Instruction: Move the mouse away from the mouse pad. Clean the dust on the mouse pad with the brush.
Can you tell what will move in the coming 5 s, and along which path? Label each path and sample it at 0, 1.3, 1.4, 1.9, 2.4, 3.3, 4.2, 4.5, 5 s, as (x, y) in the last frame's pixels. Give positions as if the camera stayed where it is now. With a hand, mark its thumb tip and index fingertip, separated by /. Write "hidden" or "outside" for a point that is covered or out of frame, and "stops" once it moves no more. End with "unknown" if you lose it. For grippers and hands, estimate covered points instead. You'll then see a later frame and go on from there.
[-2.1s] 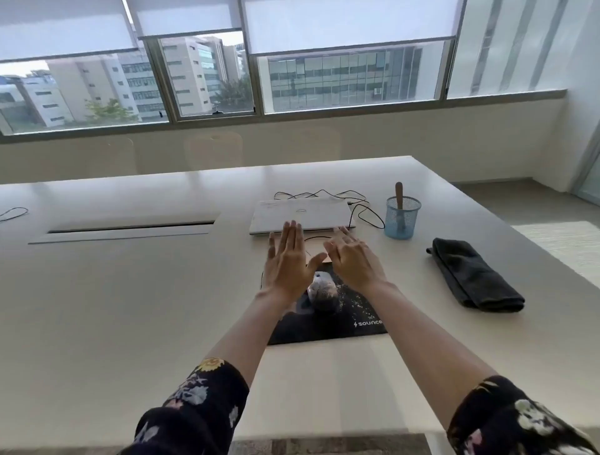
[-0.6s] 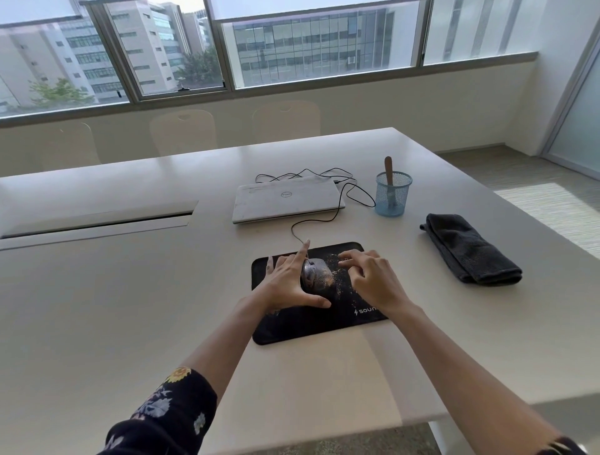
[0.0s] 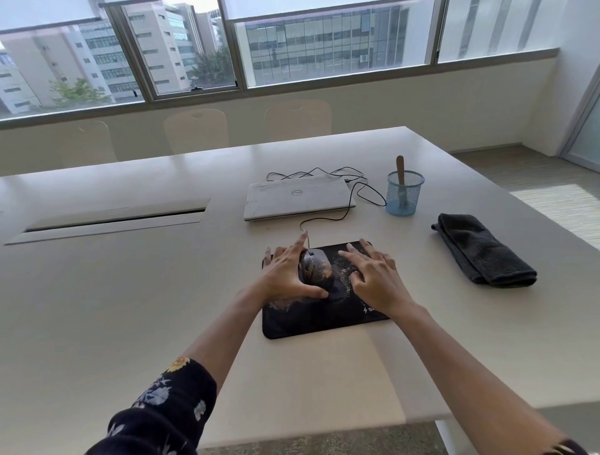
dark wired computer mouse: (315, 267) (234, 259) (232, 259) (231, 264) stops
left hand: (327, 290)/(304, 228) (236, 276)/(224, 223) (233, 278)/(223, 225) (231, 282)/(223, 229) (234, 267)/(221, 220) (363, 239)/(340, 202) (414, 206)/(397, 174) stops
right hand: (352, 273)/(338, 248) (260, 253)/(246, 247) (258, 254)/(243, 249) (255, 257)/(242, 252) (263, 250)/(257, 239) (361, 232)/(353, 220) (404, 164)/(404, 153) (398, 164)/(398, 156) (395, 169)/(392, 165)

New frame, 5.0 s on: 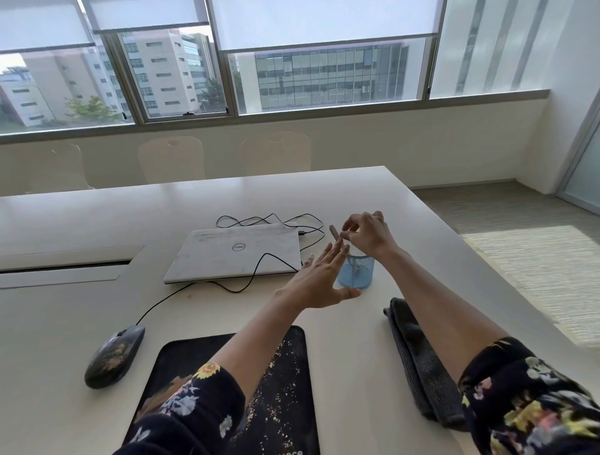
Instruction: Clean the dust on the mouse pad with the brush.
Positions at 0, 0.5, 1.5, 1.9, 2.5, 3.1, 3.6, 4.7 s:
small wooden-handled brush: (345, 247) (349, 249) (301, 269) (254, 319) (262, 337) (276, 318) (279, 320) (254, 349)
left hand: (360, 292)/(346, 240) (359, 292)/(346, 240) (262, 367)/(256, 303) (231, 414)/(238, 329) (230, 426)/(241, 335) stops
right hand: (344, 232)/(343, 226) (345, 234)/(340, 233) (302, 257)/(306, 250) (256, 317)/(252, 309) (261, 329)/(252, 330) (277, 314)/(269, 312) (282, 318)/(272, 317) (255, 338)/(240, 343)

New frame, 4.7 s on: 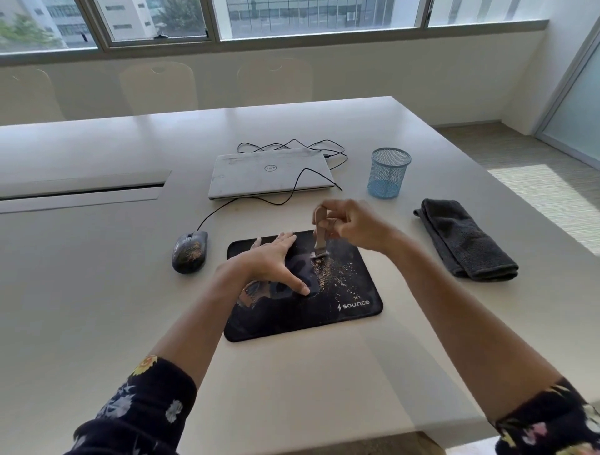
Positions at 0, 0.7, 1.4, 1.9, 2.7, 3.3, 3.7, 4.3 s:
small wooden-handled brush: (321, 235) (312, 221) (325, 256) (330, 252) (339, 248) (351, 254) (343, 266) (328, 275)
left hand: (308, 291)/(294, 233) (308, 291)/(294, 233) (296, 273)/(299, 238) (295, 272)/(299, 239) (305, 274)/(305, 242) (306, 273)/(308, 243) stops
right hand: (325, 223)/(316, 226) (320, 218)/(310, 220) (328, 240)/(322, 243) (336, 237)/(330, 239) (348, 240)/(340, 245) (355, 246)/(348, 247) (350, 255)/(342, 256) (338, 273)/(328, 276)

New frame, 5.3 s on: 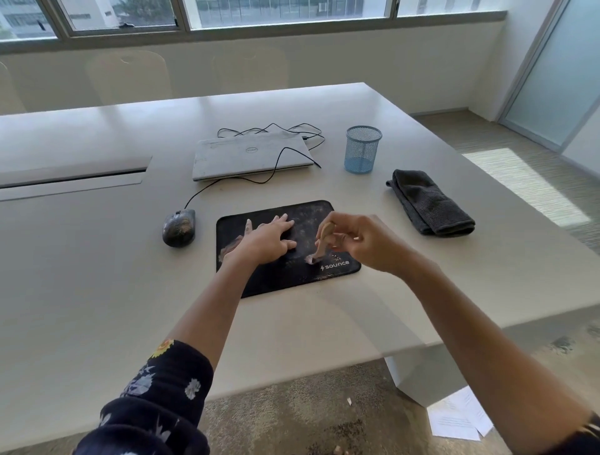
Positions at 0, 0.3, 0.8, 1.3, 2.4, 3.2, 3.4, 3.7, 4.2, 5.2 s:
small wooden-handled brush: (322, 244) (339, 223) (340, 221) (329, 190) (307, 203) (320, 226) (330, 205) (333, 224) (311, 234) (347, 236)
right hand: (330, 239)/(323, 242) (344, 215)/(338, 217) (342, 222)/(341, 221) (332, 187)/(328, 184) (310, 204)/(307, 205) (317, 214)/(315, 216) (332, 207)/(327, 206) (334, 222)/(330, 222) (313, 241)/(306, 242) (341, 225)/(349, 236)

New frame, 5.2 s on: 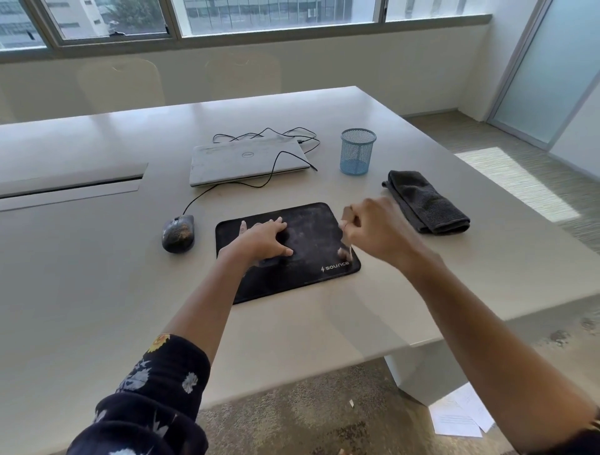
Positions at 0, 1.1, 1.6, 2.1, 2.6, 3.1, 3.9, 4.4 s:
small wooden-handled brush: (347, 236) (293, 224) (316, 227) (334, 250) (337, 211) (328, 219) (333, 219) (322, 224)
left hand: (291, 251)/(285, 221) (282, 243)/(289, 222) (277, 244)/(285, 220) stops
right hand: (340, 226)/(349, 236) (296, 225)/(291, 227) (318, 230)/(312, 232) (333, 246)/(330, 249) (338, 206)/(334, 205) (326, 209)/(324, 213) (333, 216)/(330, 218) (320, 215)/(318, 220)

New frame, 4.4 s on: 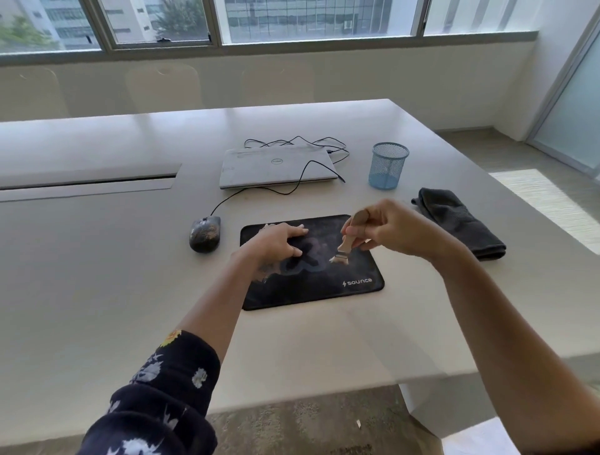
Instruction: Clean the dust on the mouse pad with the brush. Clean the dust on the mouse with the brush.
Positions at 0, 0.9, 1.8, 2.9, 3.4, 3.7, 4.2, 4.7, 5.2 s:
dark wired computer mouse: (205, 234) (205, 234) (206, 234) (315, 261) (336, 273) (337, 276) (338, 278) (339, 280) (334, 278)
small wooden-handled brush: (349, 238) (270, 204) (260, 208) (335, 222) (369, 249) (385, 264) (376, 277) (399, 257) (398, 290)
left hand: (299, 251)/(307, 226) (208, 257)/(197, 211) (207, 255)/(201, 213) (324, 297)/(306, 231) (353, 305)/(321, 241) (356, 309)/(322, 244) stops
right hand: (348, 229)/(345, 233) (271, 200)/(266, 200) (263, 204)/(258, 203) (341, 222)/(336, 220) (376, 251)/(367, 249) (393, 263)/(384, 260) (385, 282)/(375, 279) (405, 259)/(396, 256) (408, 282)/(399, 281)

